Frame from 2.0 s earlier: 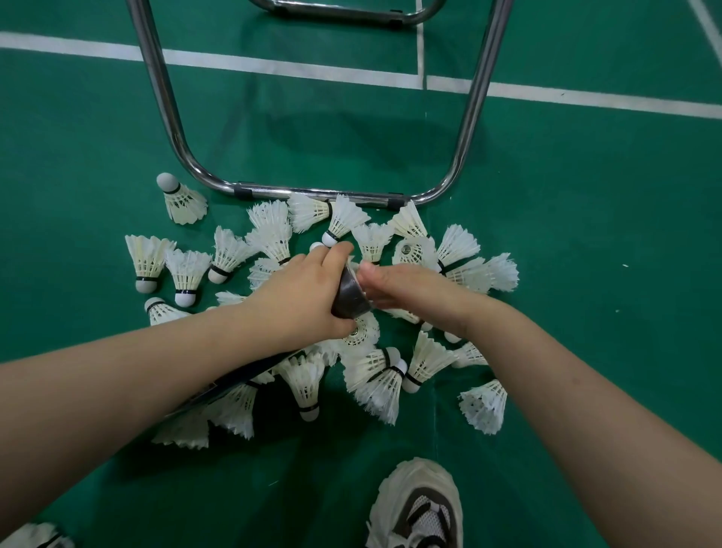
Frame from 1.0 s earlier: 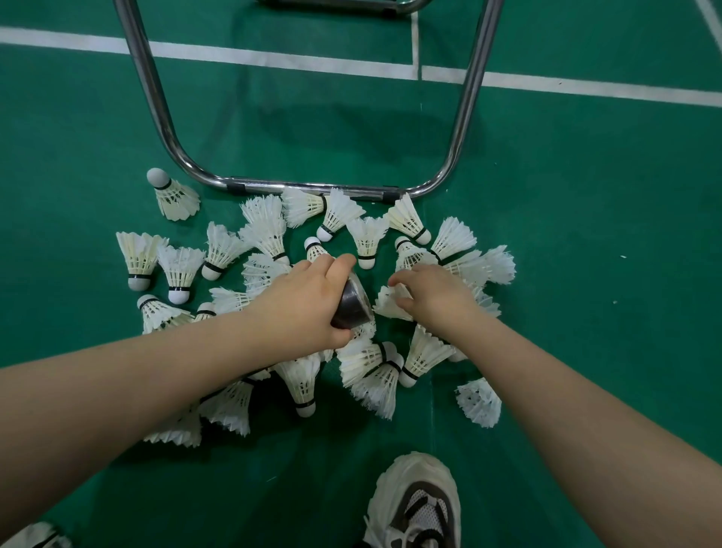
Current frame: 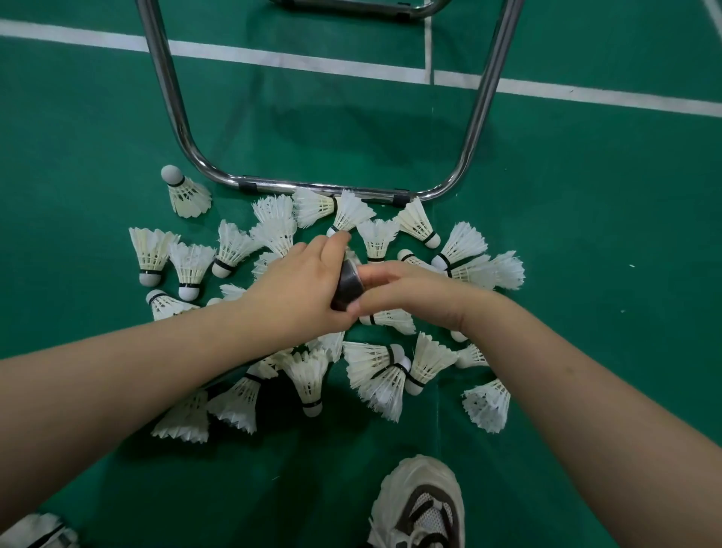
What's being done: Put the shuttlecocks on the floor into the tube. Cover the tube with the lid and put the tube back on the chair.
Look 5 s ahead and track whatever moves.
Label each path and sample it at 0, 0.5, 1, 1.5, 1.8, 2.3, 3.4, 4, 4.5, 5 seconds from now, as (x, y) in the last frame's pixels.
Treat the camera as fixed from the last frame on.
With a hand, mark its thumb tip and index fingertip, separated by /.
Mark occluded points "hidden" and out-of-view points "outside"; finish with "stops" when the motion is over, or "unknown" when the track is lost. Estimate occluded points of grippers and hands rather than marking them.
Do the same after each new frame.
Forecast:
green and dark grey shuttlecock tube: (342, 289) (337, 291) (115, 342) hidden hidden outside outside outside outside outside
left hand: (360, 308)/(350, 225) (355, 318)/(346, 230) (283, 237)/(262, 113) unknown
right hand: (344, 308)/(326, 307) (342, 328)/(332, 315) (225, 237)/(236, 225) unknown

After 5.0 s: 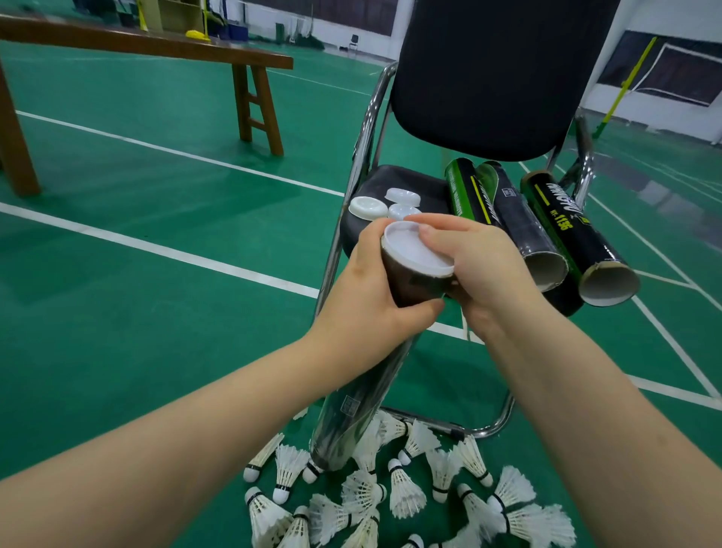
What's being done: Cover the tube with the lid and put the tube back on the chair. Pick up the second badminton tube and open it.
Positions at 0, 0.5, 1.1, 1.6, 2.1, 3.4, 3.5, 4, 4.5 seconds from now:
green and dark grey shuttlecock tube: (370, 379) (382, 375) (382, 343) (454, 155) (532, 129) (475, 213) (477, 213) (458, 263) (458, 263)
white plastic tube lid: (417, 249) (408, 267) (440, 236) (484, 152) (532, 183) (461, 263) stops
black and green tube with yellow stripe: (470, 198) (470, 198) (470, 198) (470, 198) (470, 198) (514, 217) (518, 217) (527, 172) (360, 185)
left hand: (439, 298)/(407, 219) (431, 312)/(397, 276) (457, 286)/(428, 219) (496, 235)/(471, 108) (539, 214)/(530, 113) (452, 290)/(485, 217) (458, 297)/(482, 214) (520, 242)/(585, 132) (451, 273)/(472, 173)
right hand: (416, 232)/(401, 219) (408, 251)/(407, 233) (424, 238)/(406, 234) (467, 149)/(448, 121) (524, 173)/(568, 125) (498, 291)/(502, 256) (503, 283)/(511, 247) (535, 239)/(559, 193) (453, 280)/(486, 212)

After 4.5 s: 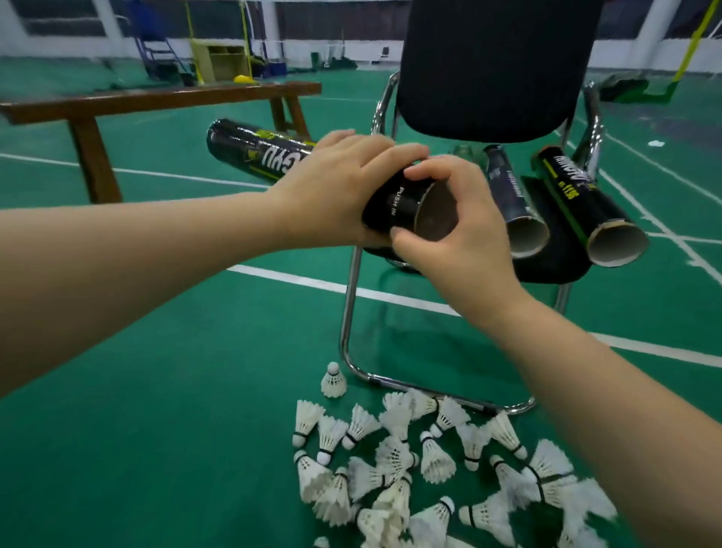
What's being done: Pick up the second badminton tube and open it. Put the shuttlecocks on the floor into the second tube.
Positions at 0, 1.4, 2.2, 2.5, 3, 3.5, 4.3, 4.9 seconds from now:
black and green tube with yellow stripe: (327, 173) (259, 391) (292, 383) (302, 382) (285, 388) (266, 384) (274, 387) (336, 403)
white feather shuttlecock: (360, 425) (360, 425) (353, 364) (325, 360) (309, 372) hidden hidden hidden
white feather shuttlecock: (329, 437) (329, 437) (329, 437) (329, 437) (329, 437) (329, 437) (334, 354) hidden
left hand: (403, 230)/(418, 152) (303, 410)/(304, 361) (301, 410)/(299, 362) (313, 408)/(308, 365) (300, 414)/(294, 371) (279, 408)/(271, 369) (287, 412)/(279, 372) (345, 429)/(346, 382)
right hand: (395, 231)/(407, 175) (351, 368)/(359, 361) (361, 355)/(362, 365) (329, 355)/(334, 365) (296, 366)/(291, 387) (326, 362)/(320, 363) (350, 341)/(346, 349) (336, 431)/(329, 430)

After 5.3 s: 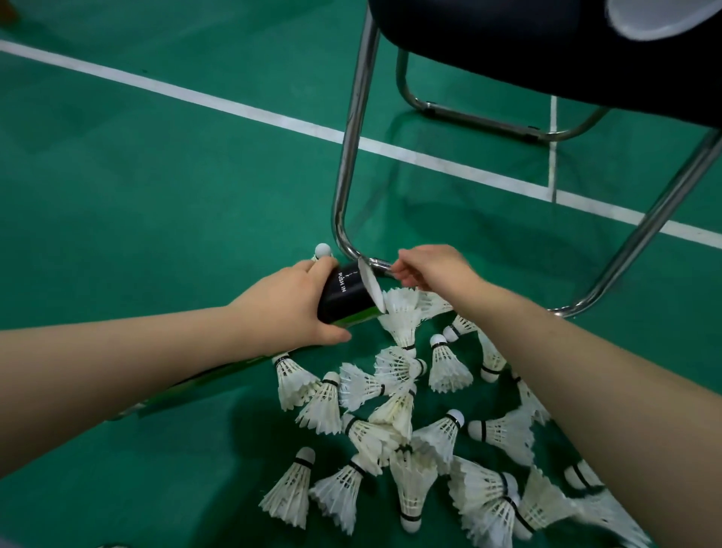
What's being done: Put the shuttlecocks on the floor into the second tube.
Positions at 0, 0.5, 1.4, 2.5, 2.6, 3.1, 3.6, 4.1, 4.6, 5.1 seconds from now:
black and green tube with yellow stripe: (254, 350) (239, 359) (224, 378) (239, 376) (239, 376) (228, 385) (285, 371) (338, 370) (418, 313) (422, 309)
white feather shuttlecock: (402, 328) (407, 327) (388, 284) hidden hidden hidden hidden hidden hidden hidden
white feather shuttlecock: (402, 301) (402, 301) (402, 301) (414, 317) (412, 314) (404, 278) (447, 303) hidden hidden hidden
white feather shuttlecock: (463, 325) (463, 325) (463, 325) (463, 325) (463, 325) (463, 325) (463, 325) (463, 325) (471, 321) (502, 285)
left hand: (357, 331)/(344, 264) (346, 332)/(332, 272) (352, 346)/(337, 277) (364, 339)/(346, 281) (361, 338)/(343, 283) (356, 346)/(337, 291) (422, 361)/(415, 289) (436, 345)/(424, 281) (434, 346)/(417, 283) (438, 341)/(420, 275)
right hand: (396, 255)/(388, 273) (411, 315)/(413, 321) (391, 271)/(381, 281) (435, 319)/(421, 311) (426, 322)/(411, 314) (422, 277)/(421, 275) (439, 361)/(399, 331) (491, 283)/(483, 282) (471, 322)/(480, 311) (508, 276)/(512, 285)

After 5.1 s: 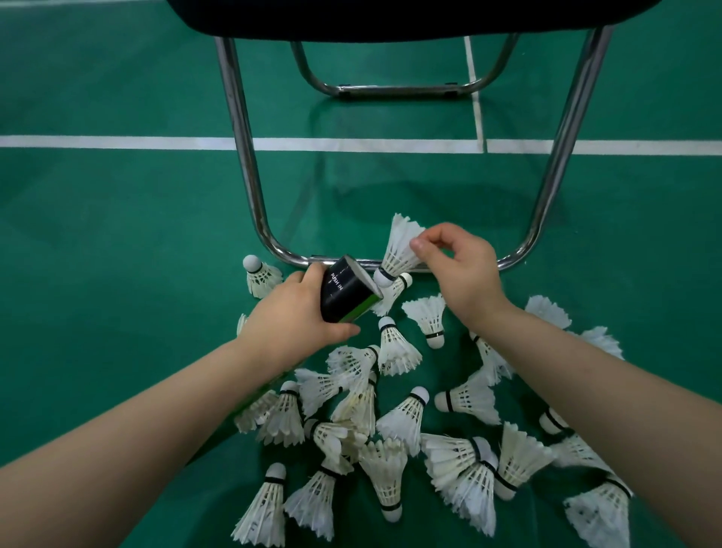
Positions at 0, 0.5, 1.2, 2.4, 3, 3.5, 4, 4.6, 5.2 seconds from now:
black and green tube with yellow stripe: (342, 294) (345, 296) (315, 282) (362, 287) (378, 304) (359, 297) (359, 300) (355, 299) (372, 303)
white feather shuttlecock: (390, 293) (386, 293) (381, 293) (391, 262) hidden hidden hidden hidden hidden
white feather shuttlecock: (396, 348) (396, 348) (396, 348) (396, 348) (396, 348) (396, 348) (400, 343) (437, 269) (398, 282)
left hand: (363, 322)/(335, 261) (370, 324)/(345, 266) (335, 310)/(306, 255) (382, 319)/(352, 260) (398, 338)/(381, 267) (379, 329)/(353, 266) (379, 332)/(352, 267) (377, 333)/(353, 268) (395, 339)/(372, 269)
right hand: (413, 238)/(414, 247) (345, 272)/(340, 305) (375, 295)/(383, 263) (397, 230)/(398, 220) (370, 350)/(374, 338) (417, 341)/(403, 311) (424, 339)/(423, 338) (463, 240)/(451, 247) (408, 312)/(392, 309)

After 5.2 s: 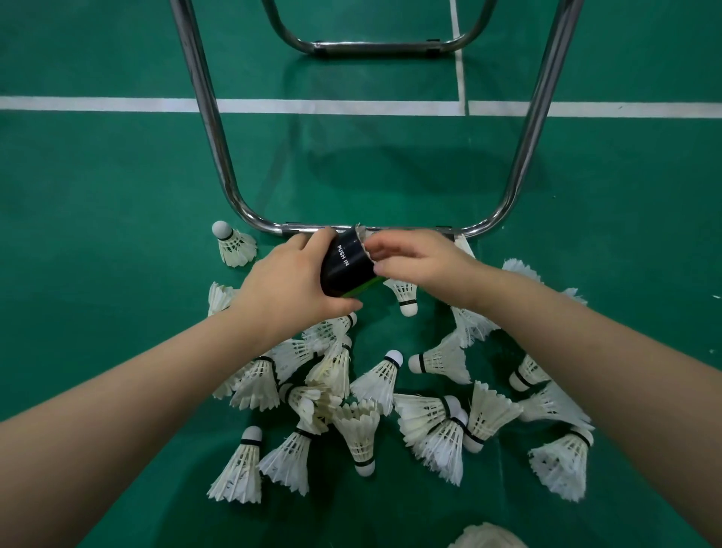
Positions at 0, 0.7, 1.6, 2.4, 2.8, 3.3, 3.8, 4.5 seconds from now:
black and green tube with yellow stripe: (341, 266) (339, 259) (330, 271) (267, 348) (265, 335) (269, 333) (268, 327) (266, 320)
white feather shuttlecock: (404, 295) (404, 295) (401, 227) hidden hidden hidden hidden hidden
white feather shuttlecock: (474, 323) (474, 323) (474, 323) (474, 323) (474, 323) (476, 315) (482, 266) (427, 265)
left hand: (364, 301)/(342, 231) (356, 294)/(333, 229) (351, 301)/(324, 237) (399, 339)/(389, 273) (400, 327)/(380, 259) (402, 327)/(381, 257) (399, 322)/(377, 255) (399, 319)/(377, 245)
right hand: (374, 272)/(360, 270) (390, 236)/(388, 228) (419, 218)/(419, 229) (379, 361)/(369, 338) (467, 278)/(462, 271) (482, 313)/(474, 287) (480, 248)/(484, 254) (422, 299)/(392, 301)

